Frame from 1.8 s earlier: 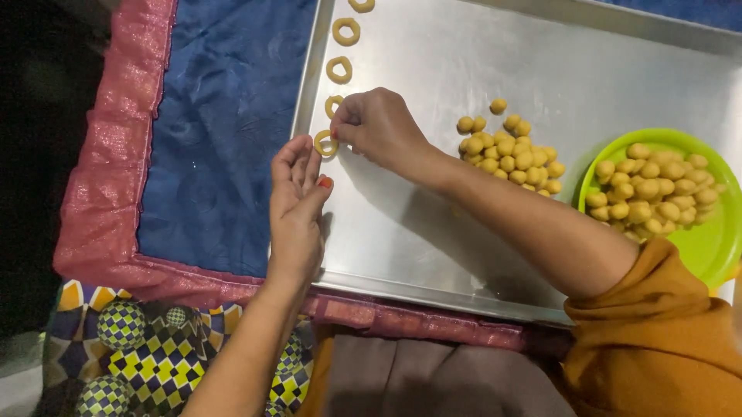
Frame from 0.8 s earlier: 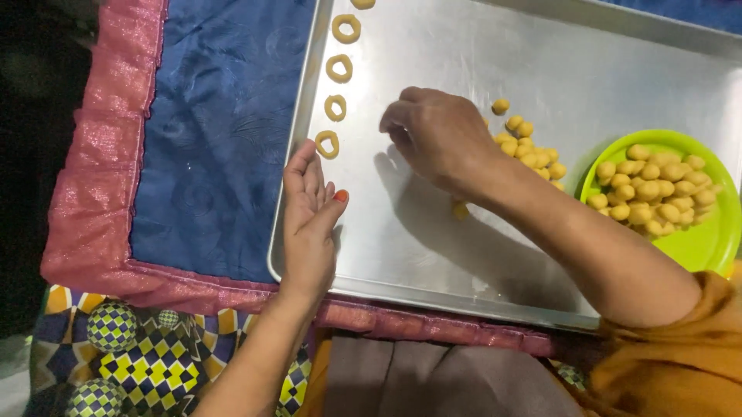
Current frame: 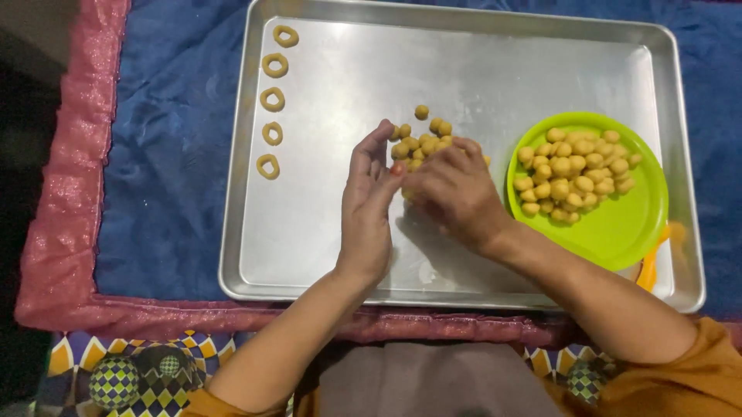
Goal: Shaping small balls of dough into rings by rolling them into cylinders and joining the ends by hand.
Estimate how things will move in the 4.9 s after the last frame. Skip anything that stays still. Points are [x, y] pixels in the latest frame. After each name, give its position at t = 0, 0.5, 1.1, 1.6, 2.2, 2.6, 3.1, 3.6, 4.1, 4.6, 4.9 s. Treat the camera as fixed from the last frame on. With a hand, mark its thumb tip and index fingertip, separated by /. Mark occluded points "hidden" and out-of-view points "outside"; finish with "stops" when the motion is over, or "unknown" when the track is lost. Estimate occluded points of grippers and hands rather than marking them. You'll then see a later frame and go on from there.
yellow dough piece: hidden hidden [463, 193] [475, 189] [471, 196] [468, 200] [481, 199] [478, 198] [475, 198] hidden hidden
left hand: [401, 166]/[389, 125] [406, 155]/[480, 107] [417, 153]/[491, 116] [452, 138]/[518, 114] [416, 143]/[518, 121] stops
right hand: [411, 189]/[405, 180] [440, 297]/[453, 173] [438, 269]/[483, 153] [481, 291]/[494, 162] [449, 300]/[466, 191] [455, 295]/[475, 180] [464, 272]/[482, 162] [437, 310]/[449, 207] [453, 280]/[480, 173] [452, 285]/[474, 181] [449, 278]/[476, 171]

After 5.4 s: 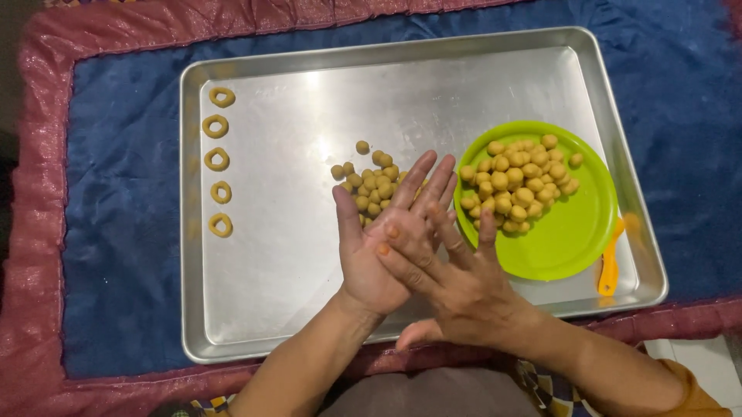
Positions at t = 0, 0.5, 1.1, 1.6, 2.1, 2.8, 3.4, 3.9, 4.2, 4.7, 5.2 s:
yellow dough piece: hidden hidden hidden hidden [416, 243] [401, 232] [404, 233] [406, 233] [403, 232] [398, 231] [416, 243]
right hand: [387, 342]/[378, 247] [390, 335]/[388, 229] [381, 332]/[385, 231] [391, 354]/[383, 252] [404, 313]/[421, 198] [396, 324]/[399, 213] [389, 329]/[394, 219] [398, 320]/[401, 210] [392, 328]/[396, 216] [391, 315]/[395, 209] [460, 268]/[444, 184]

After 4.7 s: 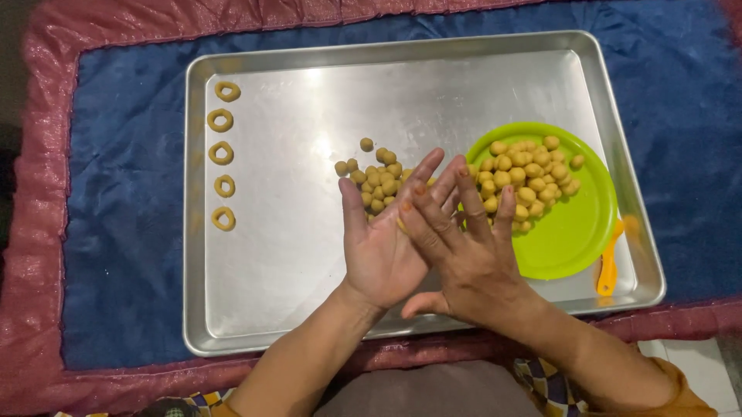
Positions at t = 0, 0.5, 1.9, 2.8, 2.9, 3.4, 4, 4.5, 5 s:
yellow dough piece: [402, 226] [421, 239] [464, 216] [394, 217] [377, 224] [269, 233] [253, 234] [231, 239] [226, 240]
yellow dough piece: [352, 164] [352, 164] [352, 164] [352, 164] [352, 164] [352, 164] [352, 164] [352, 164] [353, 183]
left hand: [341, 180]/[442, 155] [343, 181]/[446, 152] [443, 200]/[433, 186] [379, 215]/[386, 203] [364, 216]/[368, 202] [255, 245]/[247, 222] [235, 241]/[232, 217] [223, 246]/[222, 221] [221, 213]/[211, 189]
right hand: [393, 310]/[400, 204] [466, 263]/[451, 180] [485, 229]/[473, 209] [389, 217]/[393, 198] [372, 211]/[377, 197] [269, 227]/[269, 222] [252, 228]/[258, 223] [265, 217]/[267, 208] [342, 156]/[341, 155]

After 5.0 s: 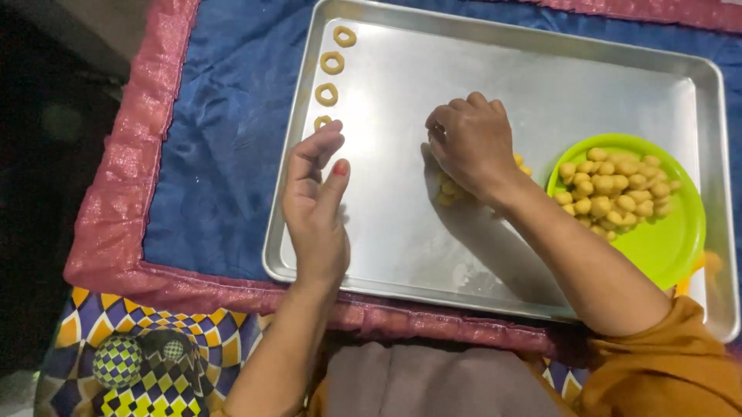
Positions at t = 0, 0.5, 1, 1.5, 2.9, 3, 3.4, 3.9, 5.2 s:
yellow dough piece: [463, 156] [473, 180] [477, 201] [492, 192] [496, 182] [496, 181] hidden hidden hidden
left hand: [345, 159]/[336, 133] [436, 121]/[474, 70] [417, 130]/[500, 38] [426, 142]/[535, 83] [429, 125]/[527, 105] [429, 124]/[534, 109] [424, 128]/[520, 105] [426, 130]/[524, 110] [428, 128]/[527, 112]
right hand: [435, 130]/[433, 129] [469, 273]/[474, 149] [460, 323]/[467, 214] [462, 278]/[493, 175] [456, 286]/[471, 181] [469, 257]/[508, 148] [461, 278]/[480, 177] [454, 293]/[464, 189] [459, 298]/[476, 192]

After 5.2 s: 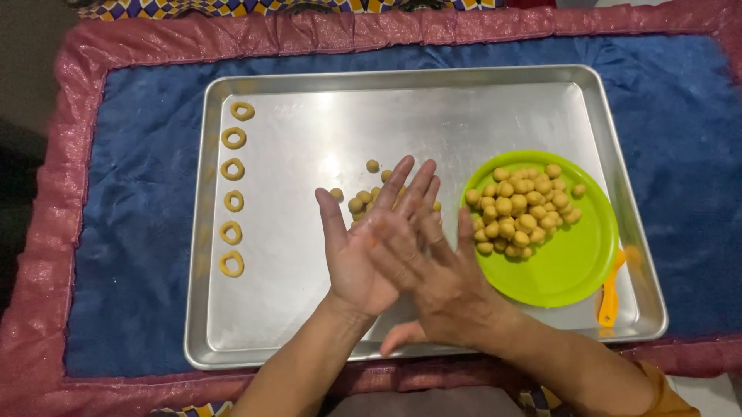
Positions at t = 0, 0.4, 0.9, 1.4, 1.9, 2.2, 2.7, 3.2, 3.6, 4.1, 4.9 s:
yellow dough piece: hidden [388, 238] hidden hidden hidden hidden [387, 227] [390, 228] [392, 229] [432, 219] [411, 211]
left hand: [315, 193]/[407, 162] [323, 191]/[424, 162] [320, 193]/[413, 164] [319, 195]/[419, 163] [316, 194]/[412, 162] [315, 192]/[413, 161] [321, 189]/[418, 160] [320, 192]/[415, 161] [322, 189]/[424, 167] [398, 202]/[441, 187] [395, 193]/[390, 184]
right hand: [376, 349]/[369, 244] [384, 328]/[388, 217] [373, 322]/[384, 217] [378, 336]/[381, 224] [369, 323]/[382, 216] [371, 322]/[376, 214] [378, 313]/[390, 208] [373, 337]/[367, 235] [391, 307]/[395, 200] [422, 227]/[430, 215] [439, 224]/[438, 207]

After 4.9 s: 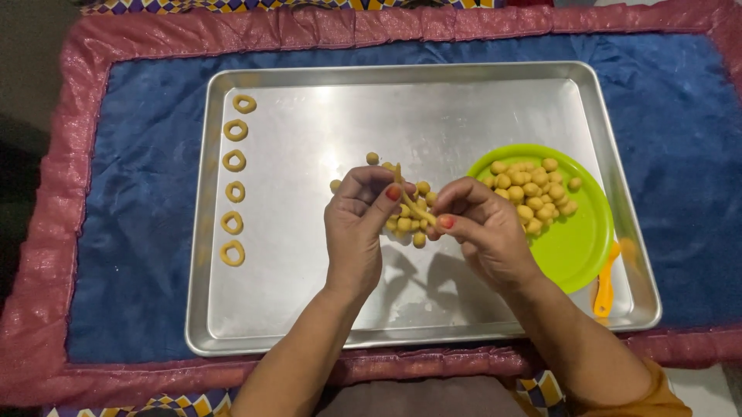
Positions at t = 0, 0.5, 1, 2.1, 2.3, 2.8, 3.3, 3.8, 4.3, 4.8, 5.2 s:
yellow dough piece: [414, 204] [432, 206] [437, 204] [276, 259] [260, 262] [254, 262] [241, 262] stops
yellow dough piece: [335, 185] [335, 185] [335, 185] [335, 185] [335, 185] [335, 185] [335, 185] [334, 207] [333, 229] [377, 217] hidden
left hand: [398, 186]/[393, 177] [417, 198]/[419, 182] [421, 202]/[429, 194] [273, 290]/[262, 246] [269, 292]/[250, 250] [262, 293]/[239, 249] [267, 296]/[240, 250] [279, 286]/[254, 243] [277, 172]/[297, 139] [327, 192]/[363, 136] [294, 194]/[341, 131]
right hand: [442, 217]/[440, 201] [444, 198]/[433, 183] [441, 196]/[441, 189] [294, 253]/[293, 247] [283, 254]/[280, 252] [271, 256]/[270, 255] [280, 253]/[273, 255] [353, 195]/[348, 191] [342, 271]/[330, 221] [373, 287]/[381, 180] [356, 340]/[349, 226]

